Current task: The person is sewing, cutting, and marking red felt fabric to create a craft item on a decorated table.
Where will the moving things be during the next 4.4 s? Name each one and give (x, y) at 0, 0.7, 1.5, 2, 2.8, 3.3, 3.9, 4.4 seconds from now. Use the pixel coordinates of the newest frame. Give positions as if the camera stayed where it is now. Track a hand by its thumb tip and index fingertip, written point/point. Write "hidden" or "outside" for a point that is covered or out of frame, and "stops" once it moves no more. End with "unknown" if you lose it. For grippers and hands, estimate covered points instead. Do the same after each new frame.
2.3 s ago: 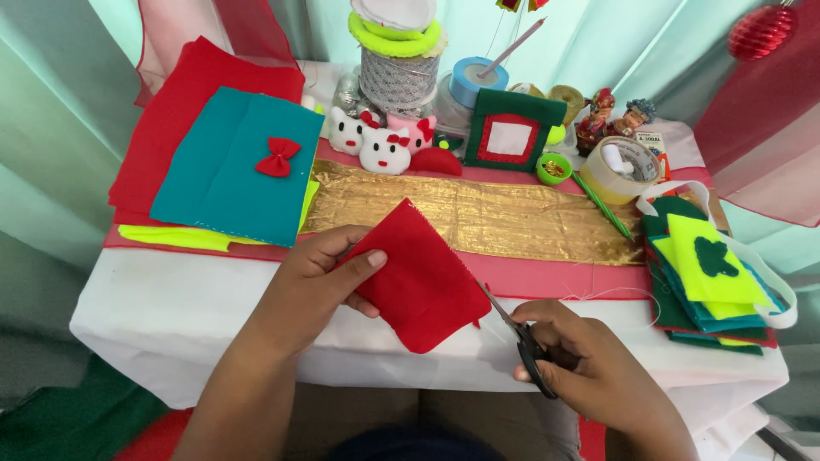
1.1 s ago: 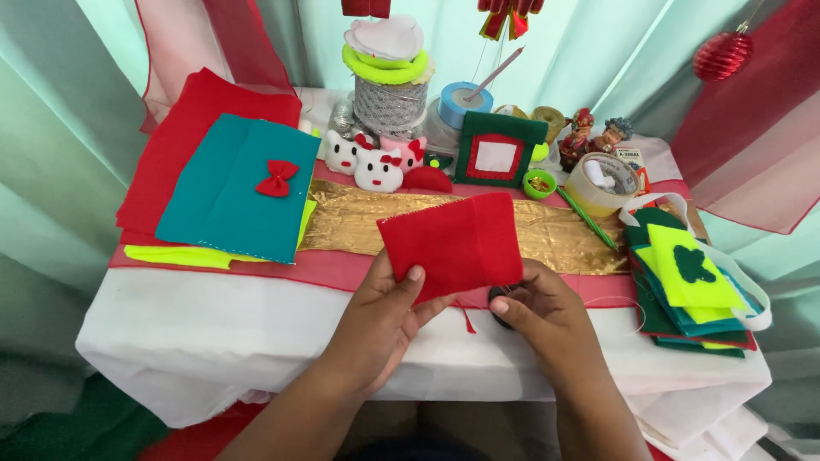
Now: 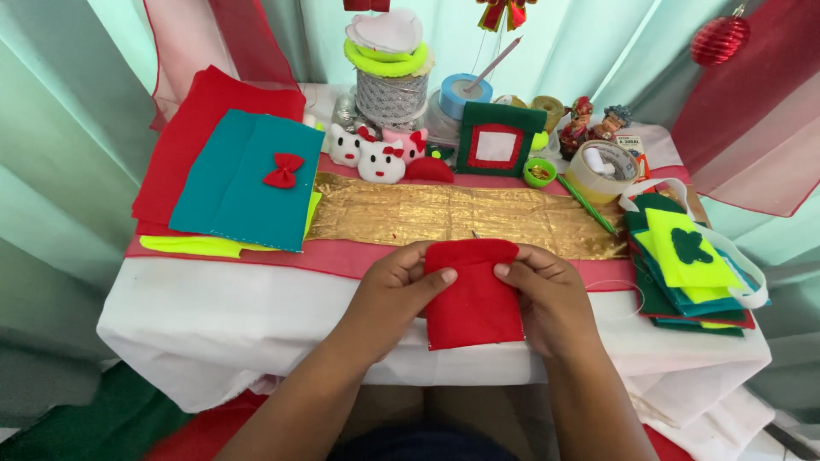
small red felt pouch: (473, 293) (474, 315) (473, 330) (479, 292) (479, 268) (473, 275) (444, 219) (459, 247)
black-handled scissors: (475, 236) (475, 236) (475, 236) (475, 236) hidden hidden (503, 268) (526, 250)
left hand: (456, 269)/(465, 245) (444, 267)/(431, 286) (458, 302)/(475, 292) (455, 302)/(467, 258) (465, 308)/(443, 233) (462, 309)/(474, 265) (460, 258)/(386, 176) (456, 258)/(450, 245)
right hand: (493, 269)/(489, 251) (517, 283)/(509, 297) (485, 289)/(502, 240) (508, 266)/(512, 233) (501, 267)/(520, 221) (503, 267)/(517, 226) (504, 295)/(513, 274) (540, 270)/(532, 250)

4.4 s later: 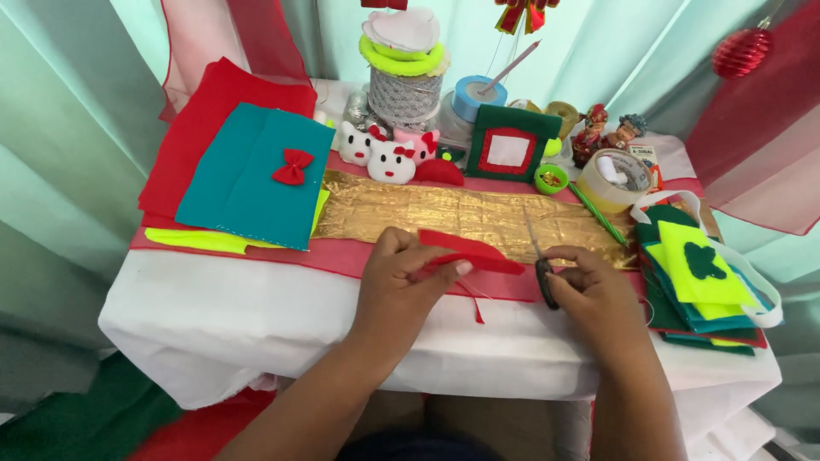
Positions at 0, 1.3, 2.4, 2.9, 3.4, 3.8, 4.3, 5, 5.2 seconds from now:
small red felt pouch: (469, 254) (467, 295) (466, 299) stops
black-handled scissors: (541, 261) (524, 308) (522, 302) (518, 304) stops
left hand: (466, 264)/(459, 251) (449, 251)/(459, 238) (465, 269)/(460, 236) (466, 274)/(463, 237) stops
right hand: (549, 279)/(541, 259) (512, 341)/(510, 301) (521, 334)/(507, 290) (511, 332)/(505, 291) (507, 329)/(508, 291) stops

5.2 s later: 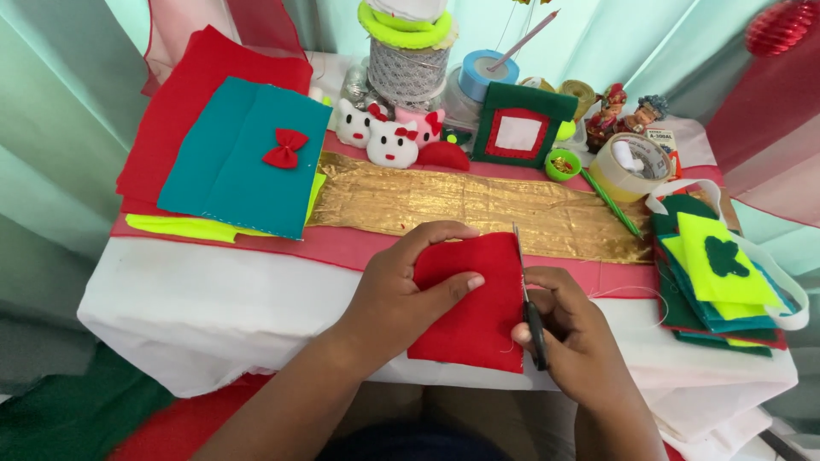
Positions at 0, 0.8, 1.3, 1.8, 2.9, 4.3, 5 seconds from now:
black-handled scissors: (528, 305) (528, 309) (524, 305) (534, 317) (557, 344) (570, 273) (606, 239)
left hand: (477, 275)/(475, 232) (475, 273)/(475, 231) (474, 272)/(476, 234) (475, 278)/(480, 240) (465, 272)/(469, 234) (457, 256)/(467, 235) (436, 254)/(462, 223)
right hand: (516, 324)/(515, 281) (515, 326)/(510, 283) (514, 322)/(513, 280) (525, 342)/(525, 299) (553, 378)/(545, 333) (539, 310)/(551, 245) (571, 246)/(613, 204)

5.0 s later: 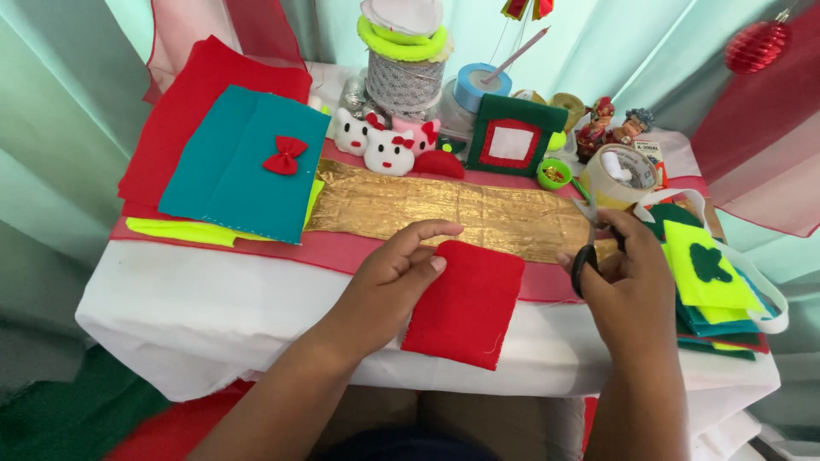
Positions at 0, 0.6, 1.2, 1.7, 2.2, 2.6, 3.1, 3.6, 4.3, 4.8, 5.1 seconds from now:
small red felt pouch: (465, 305) (464, 307) (460, 288) (467, 227) (498, 270) (481, 277) (494, 310) (480, 343) (486, 320) (462, 291) (465, 288)
black-handled scissors: (593, 239) (542, 257) stops
left hand: (433, 257)/(458, 228) (440, 258)/(452, 236) (426, 239)/(437, 220) (479, 270)/(483, 236) (467, 281)/(485, 263) (449, 258)/(471, 243) (446, 272)/(471, 277) (474, 295)/(475, 282) (467, 302)/(479, 295) (456, 275)/(446, 230) (457, 273)/(467, 261)
right hand: (563, 251)/(602, 210) (529, 283)/(548, 234) (537, 274)/(541, 255) (469, 301)/(465, 266) (518, 264)/(515, 233) (514, 259)/(510, 237) (538, 271)/(532, 271) (509, 289)/(505, 304) (501, 272)/(500, 271) (484, 280)/(487, 262) (468, 299)/(475, 257)

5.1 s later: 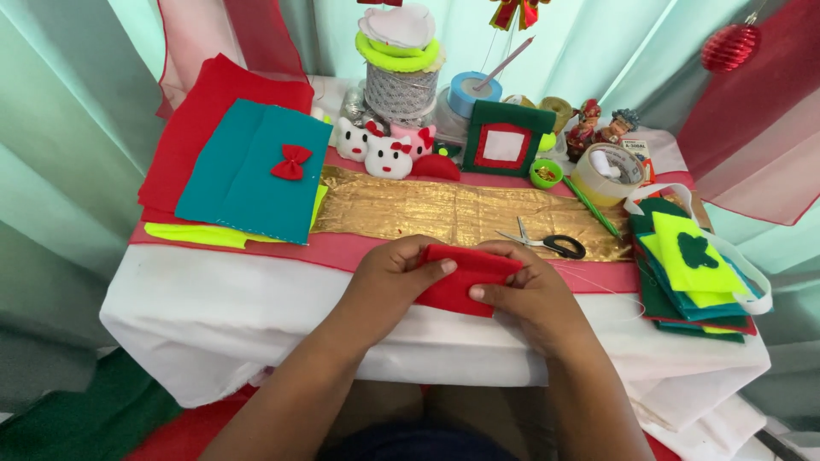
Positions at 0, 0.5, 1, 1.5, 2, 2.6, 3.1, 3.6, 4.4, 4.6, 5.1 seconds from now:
small red felt pouch: (463, 280) (476, 269) (479, 270) (478, 296) (468, 301) (483, 312) (467, 321) (459, 316) (460, 301) (455, 312) (466, 303)
left hand: (455, 266)/(463, 255) (455, 282)/(459, 250) (453, 267)/(462, 265) (454, 270)/(467, 244) (451, 280)/(462, 245) (439, 281)/(467, 282) (457, 289)/(463, 281) (456, 289)/(460, 252) (464, 287)/(456, 217) (455, 273)/(455, 242) (456, 282)/(462, 259)
right hand: (466, 292)/(472, 253) (474, 286)/(478, 267) (496, 261)/(491, 246) (496, 269)/(492, 247) (496, 274)/(488, 255) (511, 274)/(504, 281) (488, 287)/(483, 305) (477, 290)/(478, 260) (491, 273)/(494, 259) (483, 283)/(485, 266) (486, 283)/(491, 260)

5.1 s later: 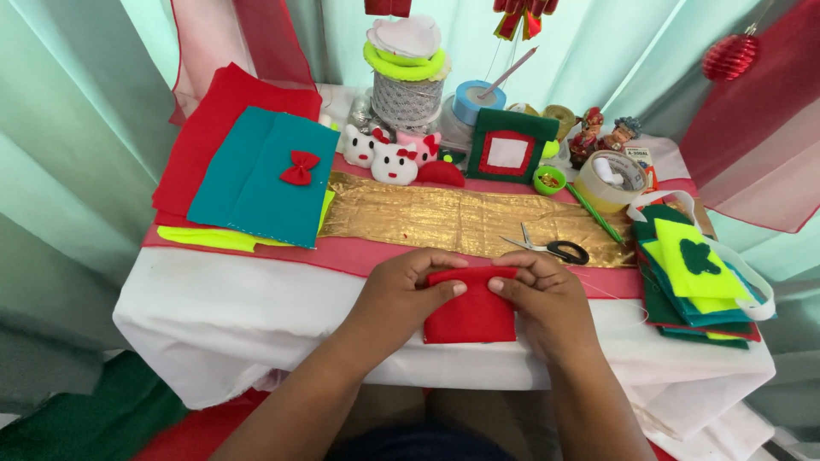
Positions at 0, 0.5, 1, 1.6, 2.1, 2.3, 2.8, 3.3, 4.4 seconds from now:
small red felt pouch: (470, 306) (486, 298) (469, 298) (474, 297) (473, 304) (474, 292) (400, 197) stops
green pen: (594, 213) (594, 213) (594, 213) (583, 201) (601, 209) (613, 229) (652, 269) (654, 275) (643, 280)
white felt cutout: (406, 36) (406, 36) (406, 36) (406, 36) (406, 36) (406, 36) (406, 36) hidden (399, 16)
left hand: (460, 284)/(466, 262) (459, 281)/(468, 240) (458, 283)/(476, 266) (453, 277)/(478, 272) (457, 279)/(478, 275) (467, 284)/(478, 260) (384, 212)/(391, 158) (443, 51)/(421, 7) (381, 32)/(403, 29)
right hand: (489, 286)/(495, 263) (512, 277)/(516, 261) (493, 280)/(493, 258) (617, 230)/(621, 225) (616, 237)/(617, 254) (609, 260)/(610, 288) (603, 281)/(604, 278) (601, 285)/(600, 287) (596, 284)/(591, 284)

